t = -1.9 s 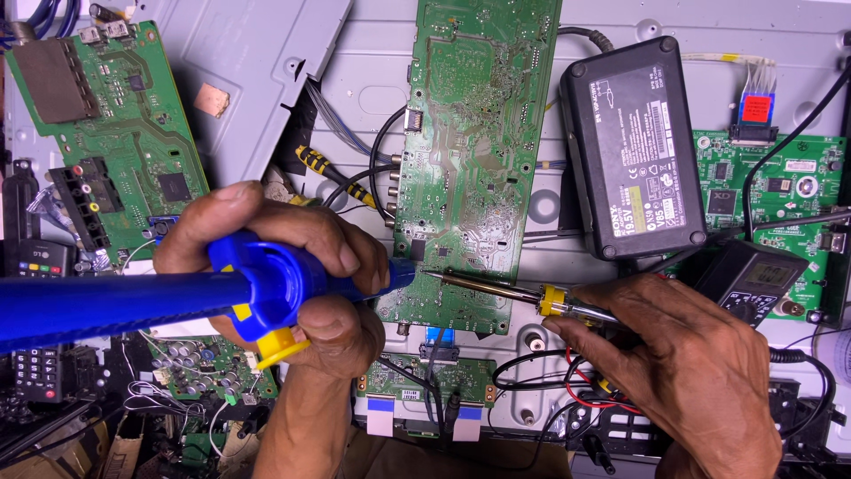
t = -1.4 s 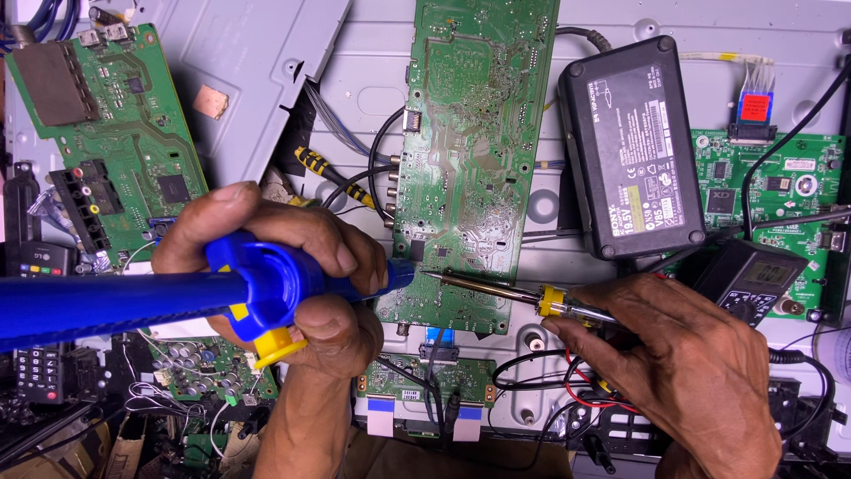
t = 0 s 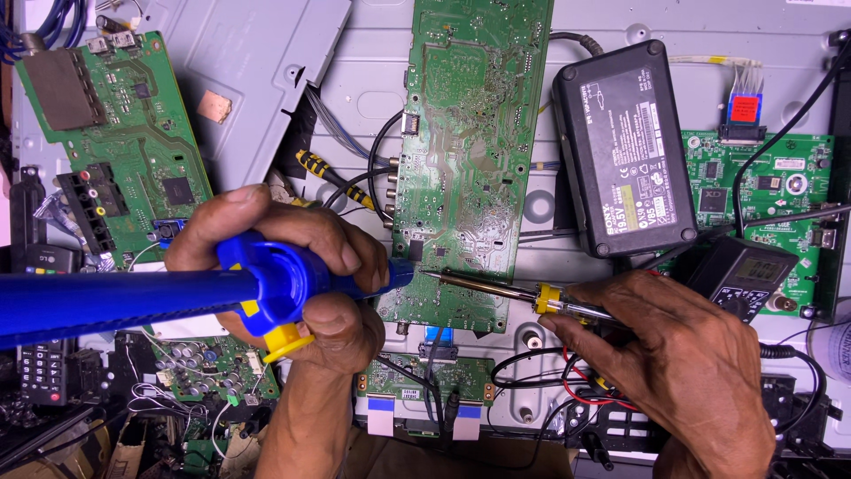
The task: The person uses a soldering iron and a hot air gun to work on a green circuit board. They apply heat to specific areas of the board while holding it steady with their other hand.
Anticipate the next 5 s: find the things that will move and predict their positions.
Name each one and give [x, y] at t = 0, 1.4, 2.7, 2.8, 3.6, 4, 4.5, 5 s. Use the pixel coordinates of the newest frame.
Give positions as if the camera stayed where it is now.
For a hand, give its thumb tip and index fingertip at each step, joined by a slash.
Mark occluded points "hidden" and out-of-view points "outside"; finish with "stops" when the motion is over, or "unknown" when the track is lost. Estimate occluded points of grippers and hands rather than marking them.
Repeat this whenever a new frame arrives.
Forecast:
blue desoldering pump with yellow button: [266, 285] [298, 259] [296, 267] [292, 263] [295, 269] [287, 269] stops
left hand: [319, 306]/[246, 214] [330, 362]/[295, 173] [330, 367]/[288, 186] [329, 366]/[286, 185] [332, 369]/[286, 191] [324, 376]/[279, 189] [322, 368]/[280, 196] [327, 377]/[283, 195]

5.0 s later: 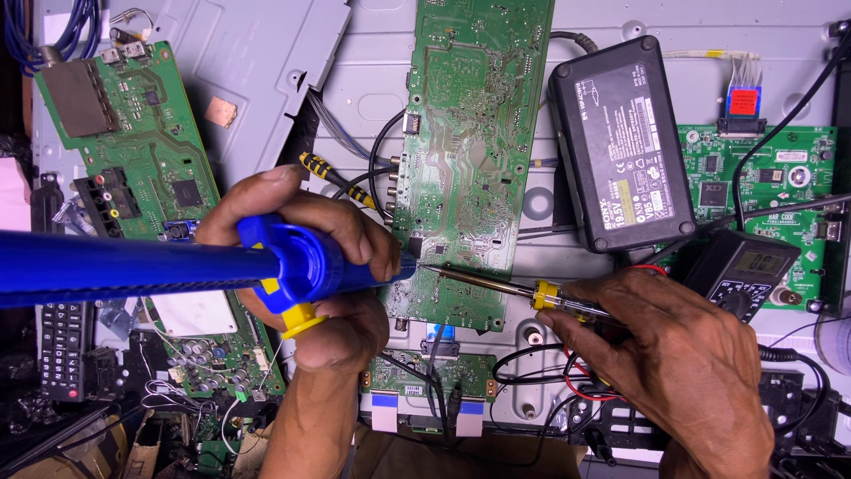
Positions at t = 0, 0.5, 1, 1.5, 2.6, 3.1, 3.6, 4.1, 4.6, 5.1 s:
blue desoldering pump with yellow button: [282, 265] [287, 267] [286, 264] [272, 269] [262, 270] [265, 267] [268, 268] [268, 268] [268, 266] [259, 261]
left hand: [315, 359]/[278, 191] [317, 365]/[279, 196] [320, 363]/[273, 193] [309, 365]/[274, 190] [290, 361]/[281, 191] [293, 365]/[278, 190] [300, 365]/[277, 190] [299, 366]/[278, 192] [298, 362]/[279, 188] [288, 359]/[271, 183]

